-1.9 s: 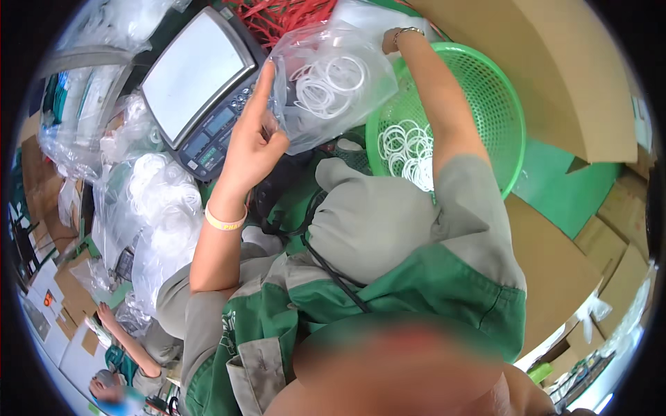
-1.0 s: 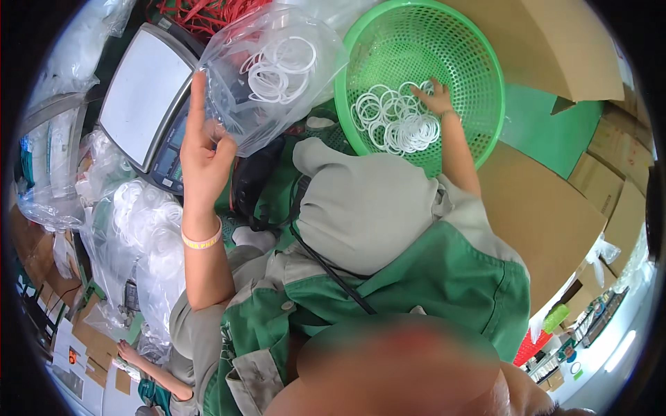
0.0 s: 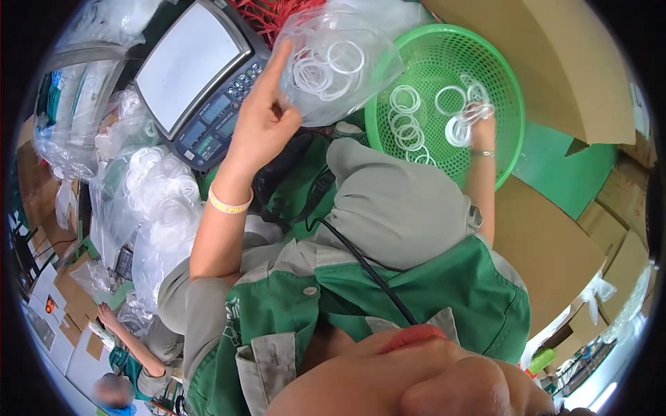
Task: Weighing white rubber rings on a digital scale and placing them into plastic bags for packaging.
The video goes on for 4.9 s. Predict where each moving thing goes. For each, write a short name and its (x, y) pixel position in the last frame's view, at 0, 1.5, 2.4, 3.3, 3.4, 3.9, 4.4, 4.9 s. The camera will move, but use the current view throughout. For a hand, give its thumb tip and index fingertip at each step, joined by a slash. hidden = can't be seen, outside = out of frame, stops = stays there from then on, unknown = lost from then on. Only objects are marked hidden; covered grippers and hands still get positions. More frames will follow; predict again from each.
clear bag of loose white rings: (331, 69) (315, 67) (330, 67) (323, 68) stops
small bunch of white rubber rings: (408, 130) (408, 130) (408, 130) (423, 129) (424, 95) (427, 63) (436, 70) (419, 139)
left hand: (287, 112)/(284, 47) (275, 112)/(259, 44) (282, 110)/(270, 42) (273, 114)/(260, 45) (271, 114)/(256, 47) (276, 112)/(263, 45) (271, 110)/(256, 44) (273, 107)/(260, 43)
right hand: (467, 104)/(465, 103) (442, 123)/(442, 115) (405, 58)/(408, 54) (411, 128)/(414, 120) (408, 96)/(411, 92) (413, 58)/(418, 61) (419, 71)/(423, 66) (417, 136)/(418, 133)

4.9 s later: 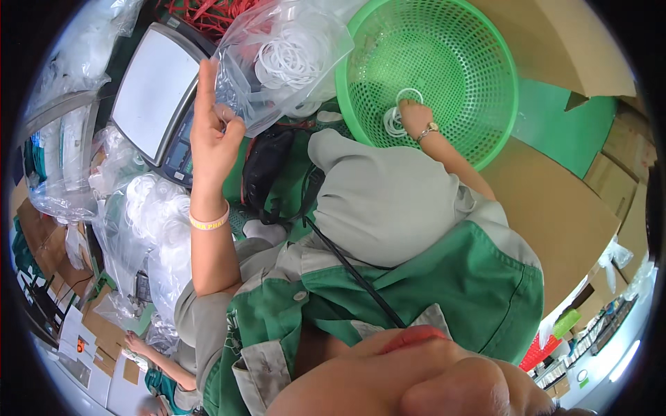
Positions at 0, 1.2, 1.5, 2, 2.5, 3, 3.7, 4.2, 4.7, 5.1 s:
clear bag of loose white rings: (283, 64) (83, 138) (95, 139) (101, 175) (105, 175) (120, 131) outside outside outside outside
clear bag of stacked white rings: hidden hidden hidden hidden hidden hidden hidden (178, 275) (161, 343) (172, 324)

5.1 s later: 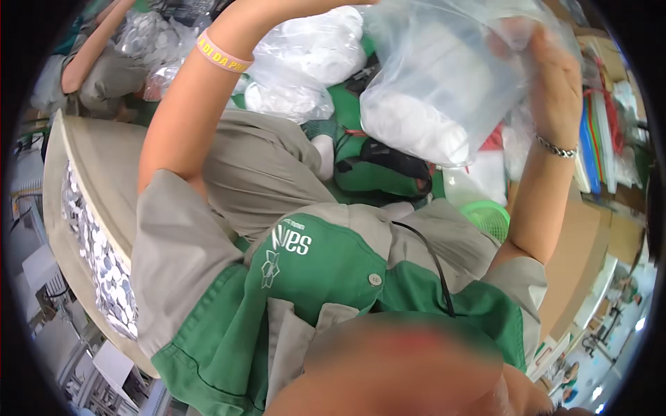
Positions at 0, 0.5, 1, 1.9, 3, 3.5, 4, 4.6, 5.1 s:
clear bag of stacked white rings: (427, 104) (496, 159) (417, 183) (431, 192) (478, 222) (505, 205) (467, 176) (423, 167) (451, 184)
left hand: outside (431, 21)/(410, 15) (464, 103)/(504, 120) (467, 151)/(466, 141) (445, 146)/(447, 139) (381, 165)/(359, 160) (432, 124)/(444, 108) (455, 177)/(464, 161) (418, 153)/(448, 123)
right hand: (539, 42)/(509, 24) (614, 163)/(611, 142) (528, 137)/(521, 146) (505, 154)/(502, 160) (476, 171)/(457, 175) (519, 174)/(511, 194) (492, 188)/(510, 128) (421, 176)/(440, 138) (457, 178)/(457, 145)

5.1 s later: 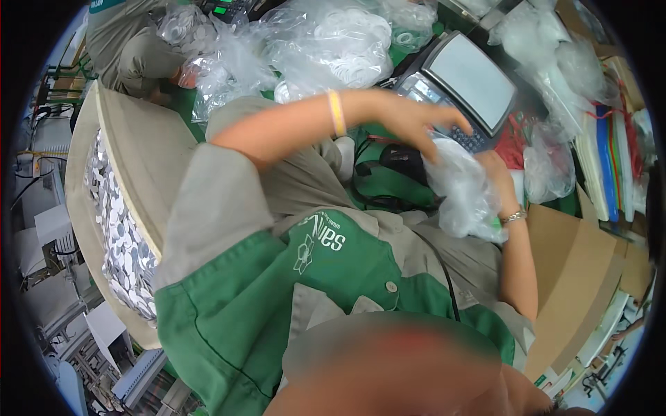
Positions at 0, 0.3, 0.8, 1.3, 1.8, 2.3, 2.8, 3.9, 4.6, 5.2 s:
clear bag of stacked white rings: (463, 192) (474, 188) (476, 196) (476, 196) (476, 196) hidden hidden hidden hidden hidden
clear bag of stacked white rings: (307, 88) (319, 102) (412, 115) (436, 101) (493, 145) (491, 199) (480, 233) (479, 225) (498, 230) (467, 200)
left hand: (428, 154)/(459, 128) (344, 79)/(350, 74) (443, 45)/(430, 27) (427, 5)/(437, 5) (368, 56)/(376, 60) (450, 177)/(477, 130) (475, 180)/(458, 175) (470, 141)/(474, 136) (475, 199)/(459, 141) (397, 83)/(394, 78)
right hand: (470, 188)/(473, 155) (471, 183)/(471, 151) (458, 52)/(450, 42) (497, 155)/(500, 129) (571, 169)/(576, 170) (492, 183)/(498, 171) (499, 158)/(485, 160) (486, 155)/(465, 155) (519, 177)/(493, 198) (519, 180)/(501, 186)

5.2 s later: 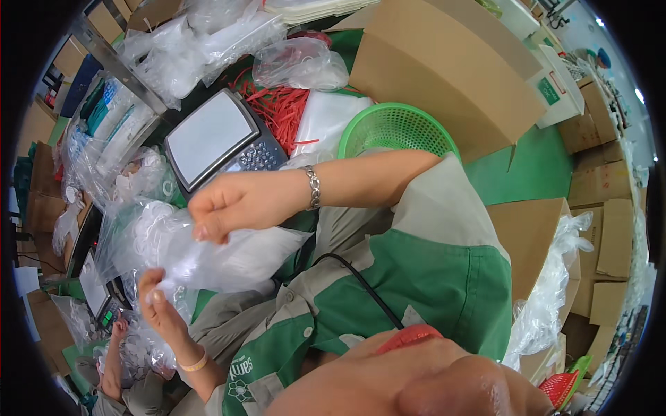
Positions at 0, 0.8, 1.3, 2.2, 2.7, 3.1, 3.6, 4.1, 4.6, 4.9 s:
clear bag of stacked white rings: (241, 258) (246, 277) (306, 161) (273, 189) hidden hidden hidden hidden hidden hidden
clear bag of stacked white rings: hidden (159, 283) (179, 271) (161, 264) (224, 254) (230, 277) (231, 301) (224, 301) (226, 284) (224, 288)
left hand: (159, 285)/(161, 275) (247, 286)/(254, 258) (188, 265)/(168, 245) (154, 234)/(146, 241) (189, 287)/(184, 279) (210, 326)/(208, 278) (250, 253)/(261, 241) (203, 241)/(204, 212) (205, 245)/(185, 254) (205, 281)/(192, 291)
right hand: (198, 238)/(214, 243) (269, 286)/(236, 282) (306, 131)/(285, 129) (237, 174)/(210, 156) (157, 172)/(159, 189) (204, 151)/(215, 164) (223, 239)/(210, 242) (225, 244)/(220, 247) (212, 239)/(220, 245) (212, 188)/(233, 194)

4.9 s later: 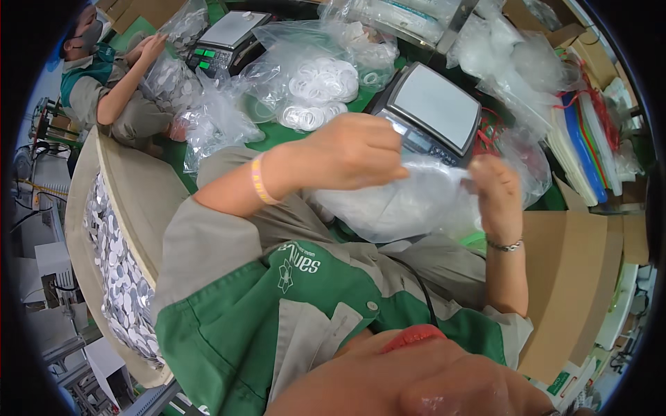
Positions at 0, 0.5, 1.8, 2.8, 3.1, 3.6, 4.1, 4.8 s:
clear bag of stacked white rings: (401, 203) (411, 178) (476, 205) (489, 200) (501, 196) stops
clear bag of stacked white rings: (321, 80) (321, 80) (318, 83) (352, 160) (400, 159) (378, 216) (392, 216) (395, 209)
left hand: (389, 176)/(376, 165) (413, 172)/(435, 146) (261, 44)/(258, 26) (291, 120)/(304, 109) (297, 144)/(287, 147) (429, 205)/(442, 180) (446, 167)/(441, 174) (420, 178)/(429, 166)
right hand: (476, 163)/(472, 182) (446, 213)/(451, 161) (483, 233)/(485, 222) (454, 209)/(453, 203) (512, 173)/(522, 180) (447, 197)/(450, 196) (454, 182)/(456, 185) (424, 204)/(421, 190)

